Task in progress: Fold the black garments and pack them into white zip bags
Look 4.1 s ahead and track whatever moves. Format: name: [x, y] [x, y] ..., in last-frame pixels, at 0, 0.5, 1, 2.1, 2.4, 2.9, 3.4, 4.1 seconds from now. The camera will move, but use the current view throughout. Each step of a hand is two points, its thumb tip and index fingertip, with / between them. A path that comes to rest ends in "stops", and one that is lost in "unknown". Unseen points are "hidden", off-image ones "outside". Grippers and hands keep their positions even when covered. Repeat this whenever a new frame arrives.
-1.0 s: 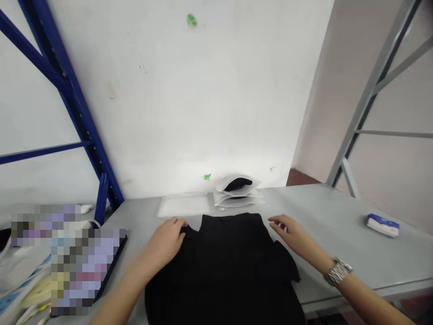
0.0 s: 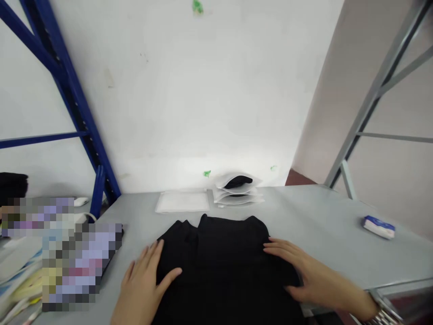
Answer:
black garment: [227, 280] [222, 278] [214, 280] [199, 273] [200, 273] [179, 279] [176, 279] [241, 259]
left hand: [173, 263]/[163, 243] [163, 259]/[150, 253] [168, 259]/[155, 272] [168, 259]/[155, 271] [168, 260]/[157, 264] [166, 262]/[163, 262] [166, 255]/[172, 248] [202, 212]/[200, 205]
right hand: [293, 284]/[266, 249] [262, 248]/[251, 249] [249, 248]/[243, 234] [205, 233]/[205, 228] [208, 240]/[221, 238] [188, 243]/[183, 232] [171, 248]/[176, 233] [251, 244]/[242, 247]

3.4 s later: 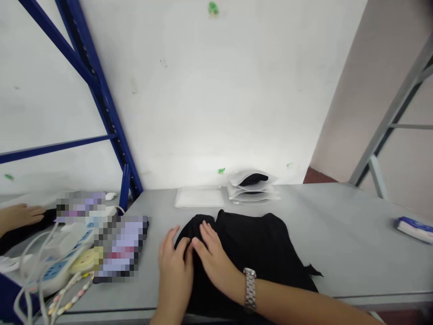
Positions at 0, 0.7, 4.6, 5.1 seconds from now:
black garment: [198, 266] [260, 252] [247, 169] [247, 169]
black garment: hidden [213, 270] [234, 265] [237, 252]
white zip bag: [200, 198] [200, 195] [248, 169] [248, 169]
left hand: [189, 243]/[193, 238] [219, 207]/[216, 201] [170, 311]/[196, 283] [187, 240]/[189, 237]
right hand: [194, 237]/[196, 225] [271, 238]/[262, 240] unknown

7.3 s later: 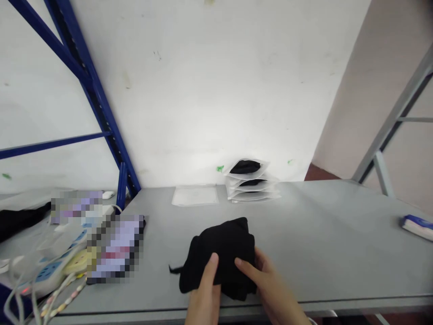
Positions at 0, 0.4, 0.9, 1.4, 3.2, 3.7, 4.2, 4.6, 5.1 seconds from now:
black garment: [220, 257] [237, 256] [264, 262] [272, 260] hidden hidden [291, 249] [283, 251] [244, 254]
white zip bag: [195, 195] [195, 195] [195, 195] [200, 201] [248, 256] [233, 274] [209, 217] [198, 194] [199, 194]
left hand: [210, 253]/[217, 242] [226, 266]/[213, 241] [226, 228]/[223, 233] [209, 215]/[208, 215] [263, 309]/[261, 279] [210, 252]/[214, 249] unknown
right hand: [237, 255]/[233, 242] [240, 265]/[236, 245] [260, 253]/[250, 246] [273, 258]/[260, 240] unknown

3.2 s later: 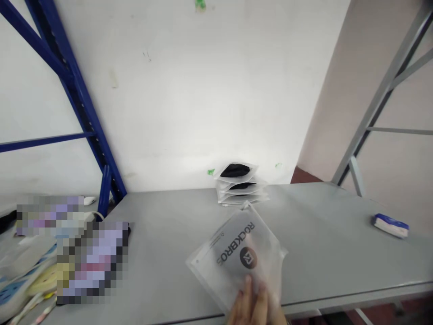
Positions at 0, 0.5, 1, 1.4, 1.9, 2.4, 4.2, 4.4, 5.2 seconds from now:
black garment: hidden hidden [278, 253] [271, 256] [232, 261] [232, 257] [227, 265] [225, 251] [225, 251]
white zip bag: [238, 262] [222, 282] [198, 222] [188, 199] stops
left hand: [253, 317]/[251, 285] [199, 261]/[203, 256] unknown

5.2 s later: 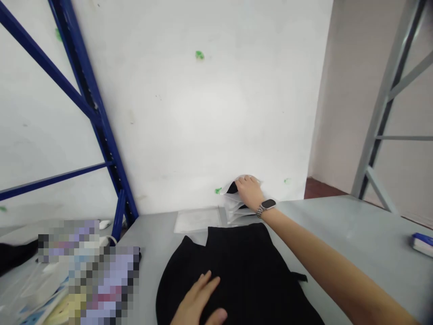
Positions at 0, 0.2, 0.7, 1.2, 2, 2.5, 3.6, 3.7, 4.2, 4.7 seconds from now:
black garment: [234, 188] [243, 200] [284, 256] [299, 249] [247, 294] [233, 281] [229, 291] [229, 292] [227, 288] [235, 290]
white zip bag: [238, 187] [224, 224] [237, 309] [199, 217] [201, 220] stops
left hand: [220, 309]/[218, 277] [162, 249]/[172, 241] [203, 260]/[195, 266] [193, 210]/[188, 205] [229, 307]/[212, 269] [164, 263]/[161, 257] outside outside [157, 261]/[159, 260] [183, 218]/[177, 219]
right hand: [241, 186]/[234, 188] [239, 217]/[228, 207] [303, 272]/[287, 258] [310, 259]/[314, 254] [283, 288]/[273, 258] [274, 233]/[275, 238] [277, 253]/[271, 235] [271, 283]/[260, 256] [316, 310]/[299, 306] [280, 225]/[276, 223]

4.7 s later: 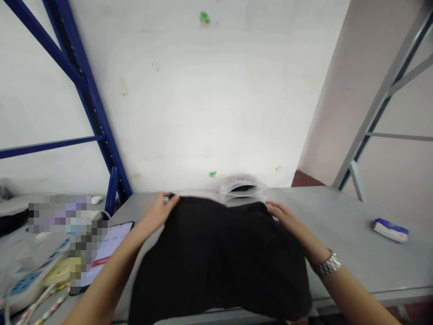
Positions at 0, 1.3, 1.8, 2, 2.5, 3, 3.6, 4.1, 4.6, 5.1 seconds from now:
black garment: [223, 257] [229, 247] [262, 238] [280, 233] [225, 266] [226, 258] stops
black garment: [244, 188] [244, 188] [244, 188] [244, 188] [244, 188] [244, 188] [237, 189] [244, 190] [253, 190] [241, 207]
white zip bag: [242, 185] [242, 185] [242, 185] [242, 185] [242, 185] [242, 185] [238, 186] [218, 239] [191, 188] [201, 196]
left hand: [178, 196]/[172, 197] [228, 264]/[242, 237] unknown
right hand: [269, 205]/[265, 205] [240, 248]/[231, 218] unknown

